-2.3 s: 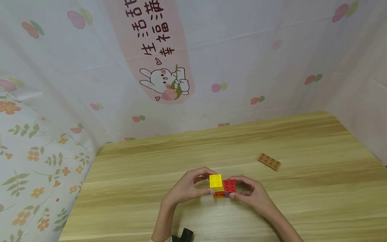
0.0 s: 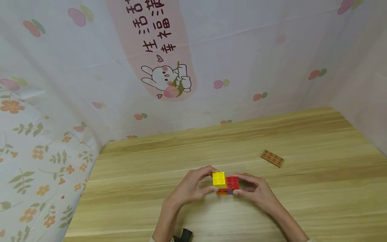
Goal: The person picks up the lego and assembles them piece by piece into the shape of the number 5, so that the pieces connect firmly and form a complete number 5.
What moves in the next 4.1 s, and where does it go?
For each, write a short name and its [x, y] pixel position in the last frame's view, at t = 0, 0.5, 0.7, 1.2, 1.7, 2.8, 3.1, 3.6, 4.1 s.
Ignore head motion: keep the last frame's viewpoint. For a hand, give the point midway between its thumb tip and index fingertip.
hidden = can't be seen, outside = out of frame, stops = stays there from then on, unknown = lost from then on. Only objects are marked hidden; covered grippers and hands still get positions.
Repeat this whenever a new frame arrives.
tan flat lego plate: [272, 159] [272, 159] [272, 159] [272, 159] [272, 159] [272, 159] [272, 161] [271, 158] [262, 159]
right hand: [235, 183] [235, 184] [235, 184] [235, 185] [236, 184] [284, 163] [282, 165] [282, 162] [274, 163]

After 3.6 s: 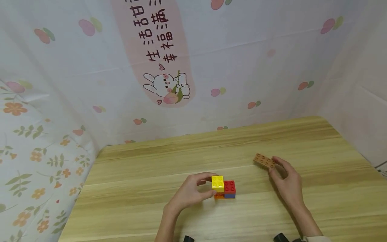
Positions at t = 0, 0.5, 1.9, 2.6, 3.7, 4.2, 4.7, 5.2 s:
tan flat lego plate: [264, 161] [256, 161] [229, 172] [225, 178] stops
left hand: [220, 186] [221, 186] [219, 176] [219, 172] [222, 177] stops
right hand: [274, 164] [267, 165] [243, 174] [236, 178] stops

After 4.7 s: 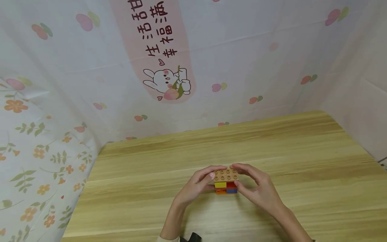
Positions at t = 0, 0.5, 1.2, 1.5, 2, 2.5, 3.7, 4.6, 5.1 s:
stack of yellow, red, blue and orange lego bricks: [226, 188] [226, 188] [225, 187] [226, 188] [226, 188] [226, 188] [227, 190] [224, 182] [224, 180]
tan flat lego plate: [226, 175] [226, 176] [225, 175] [226, 176] [226, 175] [226, 176] [224, 176] [223, 164] [221, 159]
left hand: [223, 172] [223, 172] [224, 172] [224, 172] [224, 172] [222, 172] [211, 191] [218, 180] [218, 178]
right hand: [236, 176] [236, 176] [236, 176] [236, 177] [237, 176] [237, 175] [243, 191] [240, 182] [235, 178]

